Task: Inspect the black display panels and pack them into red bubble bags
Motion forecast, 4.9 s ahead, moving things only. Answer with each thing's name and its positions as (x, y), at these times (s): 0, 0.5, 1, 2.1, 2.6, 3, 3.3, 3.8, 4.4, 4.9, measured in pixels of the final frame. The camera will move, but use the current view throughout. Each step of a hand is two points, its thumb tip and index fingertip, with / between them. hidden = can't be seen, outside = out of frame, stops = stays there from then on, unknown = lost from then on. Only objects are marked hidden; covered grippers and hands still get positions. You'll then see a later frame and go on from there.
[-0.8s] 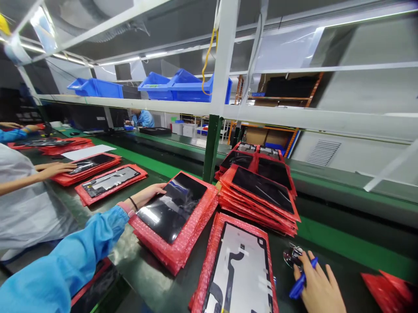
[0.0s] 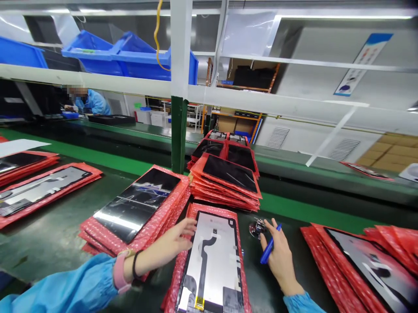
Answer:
blue pen: (270, 246) (259, 282) (253, 284) (329, 255) (285, 215) (275, 225) (265, 227) (276, 225) (287, 227) (291, 226)
black display panel: (213, 263) (213, 263) (213, 263) (228, 206) (216, 187) (212, 186) (209, 187) (209, 189) (210, 193) (210, 197)
left hand: (191, 244)/(197, 225) (190, 248)/(192, 230) (196, 244)/(195, 227) (210, 188)/(209, 178) (203, 174)/(201, 160) (201, 174)/(199, 159) (201, 175)/(201, 160) stops
right hand: (260, 234)/(262, 223) (233, 259)/(233, 271) (223, 274)/(239, 290) (282, 213)/(269, 218) (248, 203)/(251, 190) (236, 217)/(237, 188) (231, 218)/(235, 191) (242, 205)/(241, 189) (245, 201)/(243, 196) (252, 205)/(248, 198)

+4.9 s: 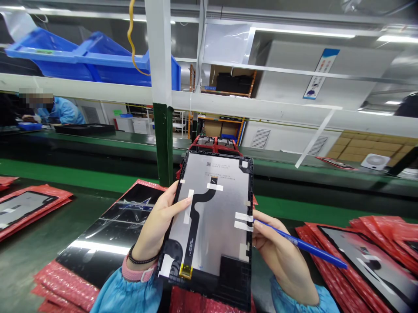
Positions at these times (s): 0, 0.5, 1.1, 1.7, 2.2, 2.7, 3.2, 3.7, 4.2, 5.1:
blue pen: (300, 244) (300, 246) (298, 243) (288, 241) (293, 229) (290, 228) (290, 245) (311, 265) (282, 256) (272, 265)
black display panel: (209, 228) (207, 226) (210, 220) (209, 212) (206, 203) (233, 206) (230, 206) (253, 206) (212, 206) (197, 193)
left hand: (194, 195)/(193, 176) (193, 196)/(191, 176) (195, 198)/(195, 180) (196, 198)/(195, 180) (195, 195)/(195, 182) (205, 218)/(228, 212) (230, 268)/(260, 276) (198, 197)/(197, 204) (156, 188)/(158, 187) (142, 188)/(143, 187)
right hand: (255, 223)/(248, 213) (249, 223)/(249, 212) (244, 216)/(245, 222) (246, 210)/(241, 211) (264, 197)/(255, 200) (281, 204)/(246, 202) (265, 225)/(246, 201) (289, 237)/(271, 202) (251, 232)/(250, 201) (230, 247)/(227, 215)

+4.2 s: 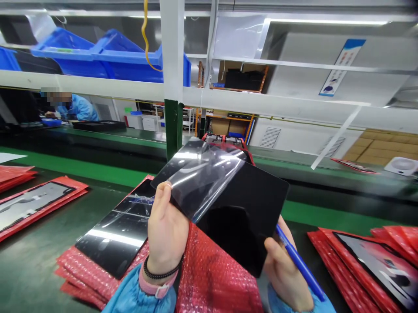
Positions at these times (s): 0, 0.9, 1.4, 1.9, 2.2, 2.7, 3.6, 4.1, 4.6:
blue pen: (298, 262) (289, 271) (325, 283) (342, 286) (329, 274) (313, 291) (299, 277) (362, 297) (359, 270)
black display panel: (222, 204) (208, 191) (209, 211) (211, 217) (221, 235) (229, 246) (224, 241) (238, 249) (258, 254)
left hand: (167, 184)/(169, 183) (154, 183)/(154, 182) (154, 183)/(154, 186) (159, 184)/(159, 188) (171, 188)/(169, 195) (178, 197)/(186, 217) (187, 210)/(195, 225) (206, 230)/(222, 234) (217, 243)/(175, 201)
right hand: (265, 234)/(262, 202) (243, 248)/(239, 215) (265, 243)/(260, 250) (283, 245)/(264, 240) (270, 241)/(258, 238) (251, 261)/(244, 218) (248, 270)/(266, 266) (278, 252)/(281, 263) (306, 243)/(340, 257)

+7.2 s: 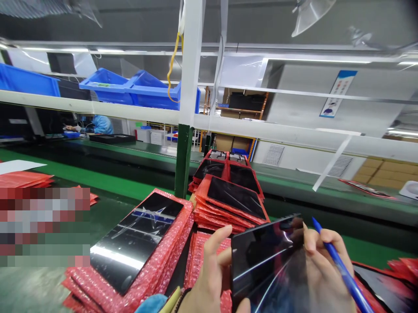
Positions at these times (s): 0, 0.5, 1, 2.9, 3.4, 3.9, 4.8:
blue pen: (340, 265) (354, 271) (325, 257) hidden (312, 248) (313, 249) (293, 259)
black display panel: (269, 270) (271, 272) (265, 269) (254, 267) (254, 277) (259, 274) (250, 291)
left hand: outside/(229, 230) outside/(224, 229) (253, 307)/(235, 213) (221, 219)/(217, 196) (220, 218)/(221, 199) (228, 248)/(235, 216) (211, 239)/(205, 216)
right hand: (308, 244)/(320, 242) (318, 253)/(331, 249) (290, 233)/(300, 233) unknown

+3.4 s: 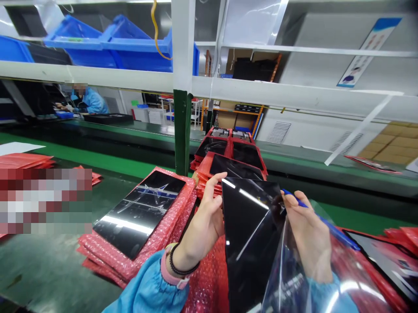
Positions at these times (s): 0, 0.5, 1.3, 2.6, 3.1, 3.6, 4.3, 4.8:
blue pen: (321, 222) (324, 223) (298, 230) (250, 248) (253, 248) (286, 265) (290, 259) (286, 258)
black display panel: (258, 248) (264, 246) (253, 258) (218, 274) (223, 271) (161, 252) (134, 220) (134, 220)
red bubble bag: (210, 278) (210, 278) (210, 278) (210, 278) (199, 302) (201, 289) (138, 278) (138, 278)
left hand: (224, 194)/(225, 174) (234, 226)/(242, 192) (214, 214)/(207, 192) (197, 276)/(201, 245) (213, 265)/(211, 235) (162, 224)/(170, 205) (143, 189)/(138, 178) (202, 261)/(202, 240)
right hand: (290, 203)/(297, 195) (291, 205)/(302, 195) (271, 213)/(273, 200) (240, 238)/(242, 229) (241, 238)/(243, 229) (273, 246)/(273, 239) (283, 244)/(278, 232) (279, 243)/(276, 231)

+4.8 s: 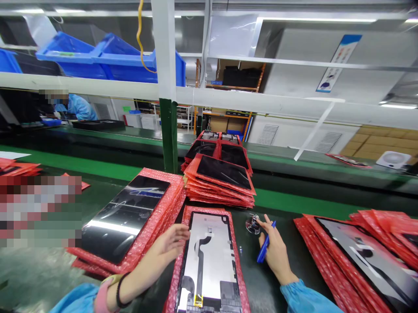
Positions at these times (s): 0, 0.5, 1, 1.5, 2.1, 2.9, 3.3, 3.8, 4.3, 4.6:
blue pen: (266, 244) (254, 271) (251, 273) (252, 262) (283, 261) (306, 244) (284, 230) (280, 234) (284, 233) (287, 231)
black display panel: (210, 264) (210, 264) (210, 264) (212, 261) (209, 258) (220, 214) (211, 206) stops
left hand: (187, 248)/(188, 231) (187, 258)/(190, 240) (188, 251)/(189, 235) (190, 239)/(188, 229) (208, 241)/(209, 228) (206, 188)/(206, 184) (199, 185)/(199, 183) (197, 182)/(197, 181) (196, 180)/(198, 175) (197, 181)/(199, 175)
right hand: (260, 232)/(258, 222) (238, 250)/(229, 262) (224, 268)/(237, 281) (231, 252)/(240, 268) (255, 238)/(256, 249) (264, 211)/(260, 198) (241, 199)/(241, 201) (236, 206)/(236, 197) (244, 205)/(240, 191) (247, 203)/(243, 193)

